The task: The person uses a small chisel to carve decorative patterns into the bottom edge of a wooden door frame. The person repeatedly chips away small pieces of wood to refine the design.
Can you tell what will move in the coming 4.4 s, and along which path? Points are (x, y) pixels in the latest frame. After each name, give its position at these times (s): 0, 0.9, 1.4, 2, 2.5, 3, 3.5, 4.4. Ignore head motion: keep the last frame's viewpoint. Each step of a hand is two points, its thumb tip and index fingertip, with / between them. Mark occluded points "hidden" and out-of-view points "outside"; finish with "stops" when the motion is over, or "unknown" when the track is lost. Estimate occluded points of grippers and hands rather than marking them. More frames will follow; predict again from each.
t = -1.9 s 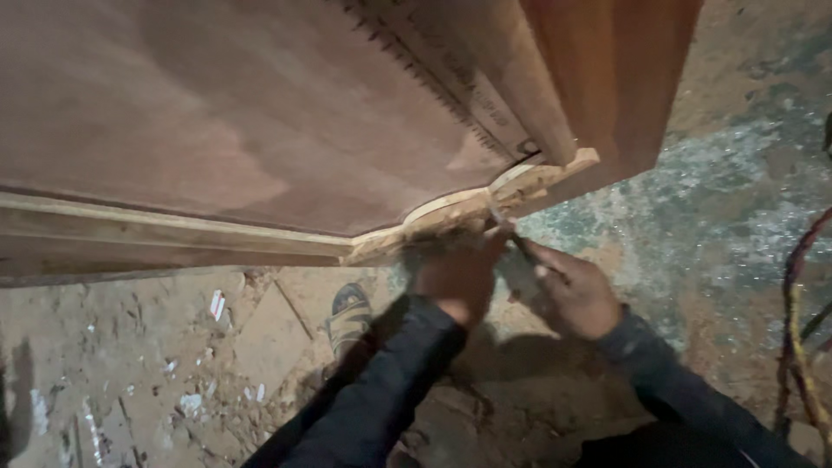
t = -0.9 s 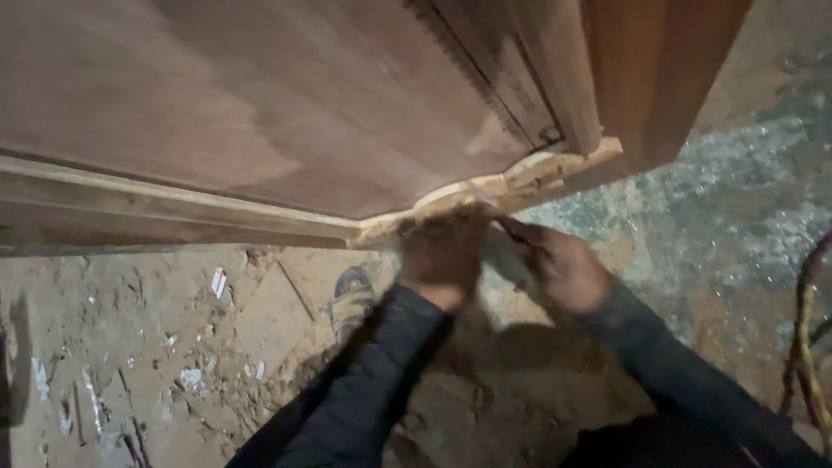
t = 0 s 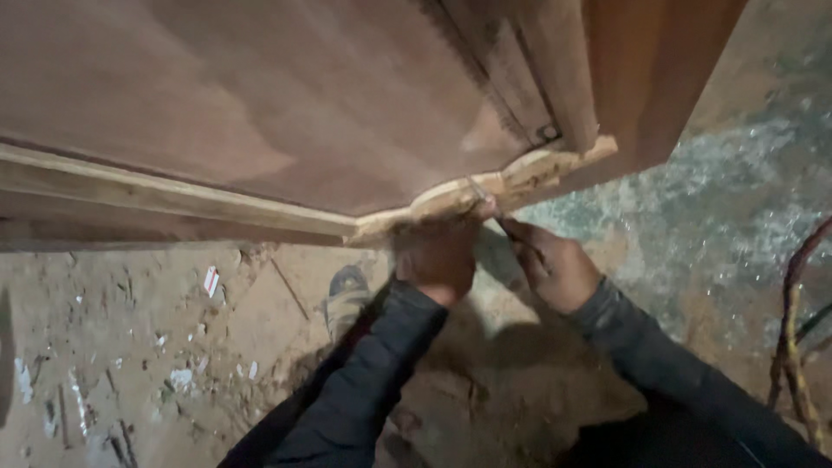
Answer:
small metal chisel: (499, 217) (495, 221) (520, 231) (492, 218) (477, 221) (456, 225) (453, 228) (486, 304)
left hand: (473, 245)/(505, 199) (486, 246)/(518, 184) (488, 260)/(504, 199) (467, 269)/(479, 213) (464, 267)/(471, 213) (459, 259)/(454, 198) (455, 257)/(449, 204) (390, 280)/(409, 234)
right hand: (539, 250)/(522, 220) (538, 257)/(520, 231) (541, 256)/(526, 226) (528, 255)/(512, 228) (514, 256)/(497, 224) (501, 258)/(478, 227) (494, 250)/(471, 219) (495, 331)/(486, 290)

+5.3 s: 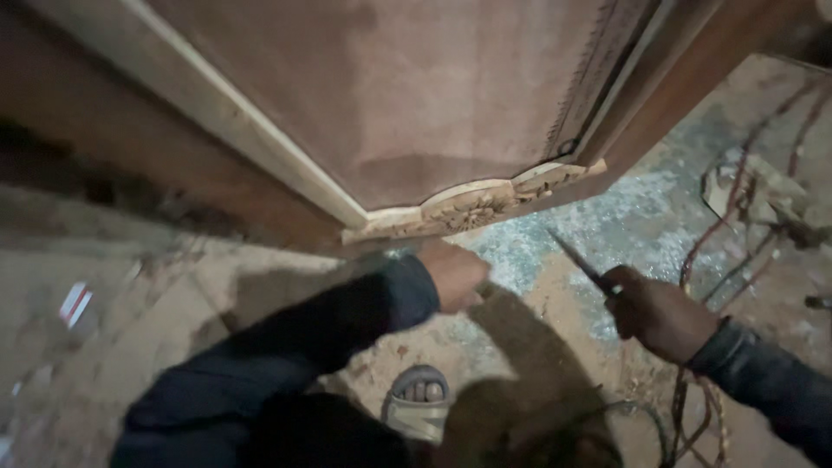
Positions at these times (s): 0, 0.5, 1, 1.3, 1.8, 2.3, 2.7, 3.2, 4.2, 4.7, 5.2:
small metal chisel: (588, 269) (578, 246) (572, 251) (574, 262) (579, 245) (586, 261) (582, 259) (587, 241) (591, 251) (593, 271) (593, 242)
left hand: (471, 302)/(466, 285) (544, 320)/(551, 298) (555, 308)/(556, 284) (564, 308)/(569, 267) (565, 313)/(573, 262) (567, 319)/(576, 271) (563, 320)/(577, 270) (561, 319)/(577, 283) (563, 325)/(581, 286) (566, 323)/(581, 281) (564, 326)/(578, 288)
right hand: (607, 306)/(604, 291) (582, 287)/(585, 244) (573, 295)/(580, 267) (575, 294)/(577, 259) (590, 298)/(590, 265) (593, 298)/(595, 265) (592, 294)/(591, 264) (592, 293)/(591, 263) (596, 301)/(595, 273) (605, 304)/(603, 272) (596, 303)/(596, 273)

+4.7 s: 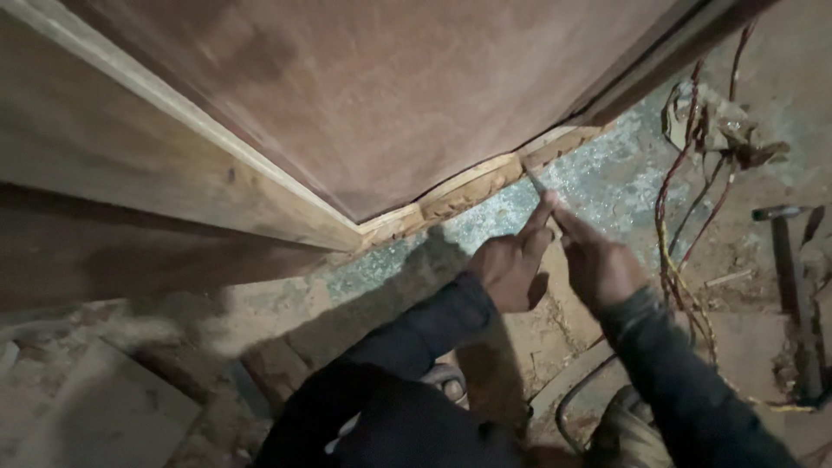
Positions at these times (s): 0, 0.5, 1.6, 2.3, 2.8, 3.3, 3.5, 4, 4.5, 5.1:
small metal chisel: (549, 199) (541, 169) (551, 152) (548, 171) (552, 181) (552, 189) (548, 187) (541, 186) (560, 182) (582, 159)
left hand: (536, 259)/(541, 213) (534, 263)/(539, 220) (529, 258)/(542, 202) (530, 249)/(546, 203) (538, 248)/(551, 194) (530, 247)/(542, 207) (524, 244)/(537, 209) (519, 235)/(527, 215) (525, 236)/(533, 218) (549, 222)/(558, 201)
right hand: (568, 228)/(557, 197) (560, 230)/(551, 200) (558, 214)/(560, 186) (557, 224)/(556, 199) (557, 217)/(560, 183) (562, 226)/(562, 194) (553, 224)/(557, 194) (554, 230)/(555, 196) (575, 234)/(572, 195) (633, 207)/(619, 175)

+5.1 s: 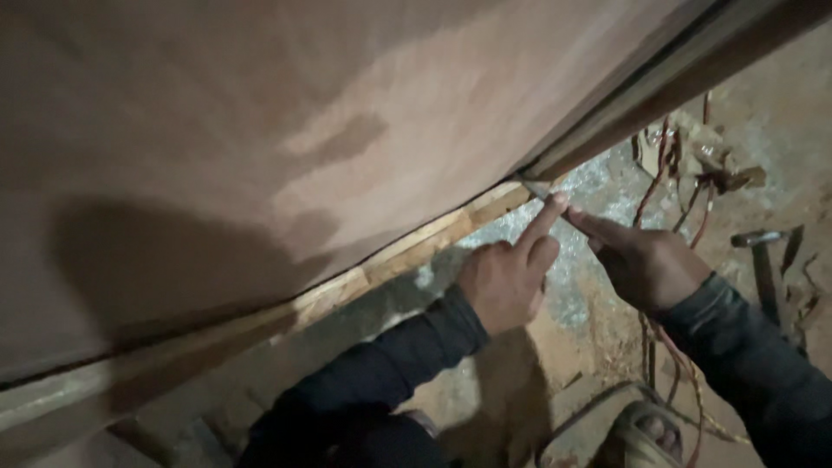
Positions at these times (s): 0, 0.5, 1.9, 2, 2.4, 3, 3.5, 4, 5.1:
small metal chisel: (558, 204) (569, 213) (587, 200) (587, 206) (585, 206) (555, 211) (549, 216) (551, 212) (560, 215)
left hand: (533, 270)/(541, 249) (542, 265)/(548, 247) (558, 269)/(557, 261) (553, 275)/(551, 263) (548, 278)/(551, 261) (539, 268)/(537, 252) (539, 275)/(539, 251) (534, 277)/(528, 263) (544, 279)/(539, 264)
right hand: (613, 249)/(595, 217) (606, 244)/(585, 220) (629, 229)/(589, 209) (631, 231)/(584, 209) (621, 228)/(582, 208) (606, 232)/(571, 211) (608, 236)/(577, 209) (624, 236)/(593, 210) (603, 238)/(573, 220)

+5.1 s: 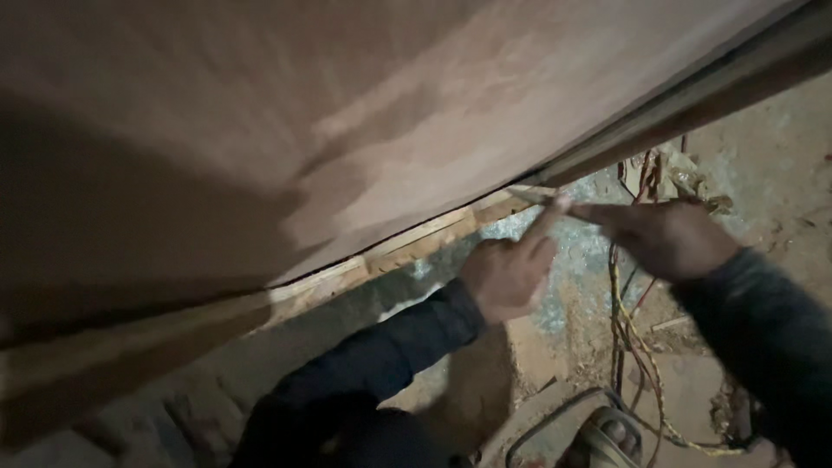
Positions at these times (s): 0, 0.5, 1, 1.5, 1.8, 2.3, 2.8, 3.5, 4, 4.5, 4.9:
small metal chisel: (562, 205) (561, 200) (562, 196) (550, 197) (512, 206) (522, 218) (533, 219) (497, 213) (494, 228) (513, 230) (507, 231)
left hand: (535, 266)/(532, 251) (527, 260)/(522, 249) (525, 260)/(538, 225) (516, 271)/(507, 256) (507, 265)/(510, 227) (513, 263)/(508, 254) (510, 271)/(511, 252) (497, 268)/(491, 242) (493, 277)/(484, 261) (503, 281)/(491, 264) (500, 288)/(488, 264)
right hand: (598, 233)/(572, 212) (599, 231)/(570, 216) (603, 224)/(573, 204) (568, 232)/(541, 201) (562, 246)/(541, 210) (555, 252)/(533, 224) (547, 256)/(533, 224) (526, 258)/(514, 224) (510, 275)/(501, 246) (522, 264)/(508, 235) (516, 262)/(501, 235)

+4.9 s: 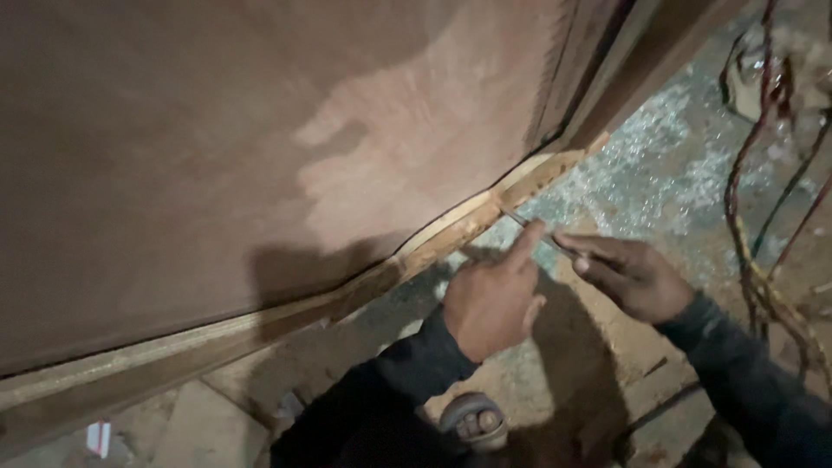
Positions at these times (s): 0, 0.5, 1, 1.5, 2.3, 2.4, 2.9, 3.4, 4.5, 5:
small metal chisel: (541, 234) (532, 230) (505, 233) (509, 227) (502, 230) (529, 225) (505, 221) (493, 229) (531, 219) (506, 229)
left hand: (533, 301)/(515, 278) (529, 295)/(513, 279) (517, 297)/(496, 277) (516, 295)/(499, 272) (517, 293)/(491, 283) (507, 293)/(485, 288) (509, 297)/(491, 287) (509, 290)/(487, 266) (510, 282)/(498, 235) (504, 296)/(495, 278)
right hand: (563, 264)/(545, 235) (570, 264)/(551, 236) (551, 264)/(531, 239) (557, 254)/(535, 229) (544, 260)/(522, 229) (556, 251)/(530, 224) (548, 247)/(519, 221) (544, 252)/(521, 226) (554, 245)/(528, 216) (535, 262)/(488, 234)

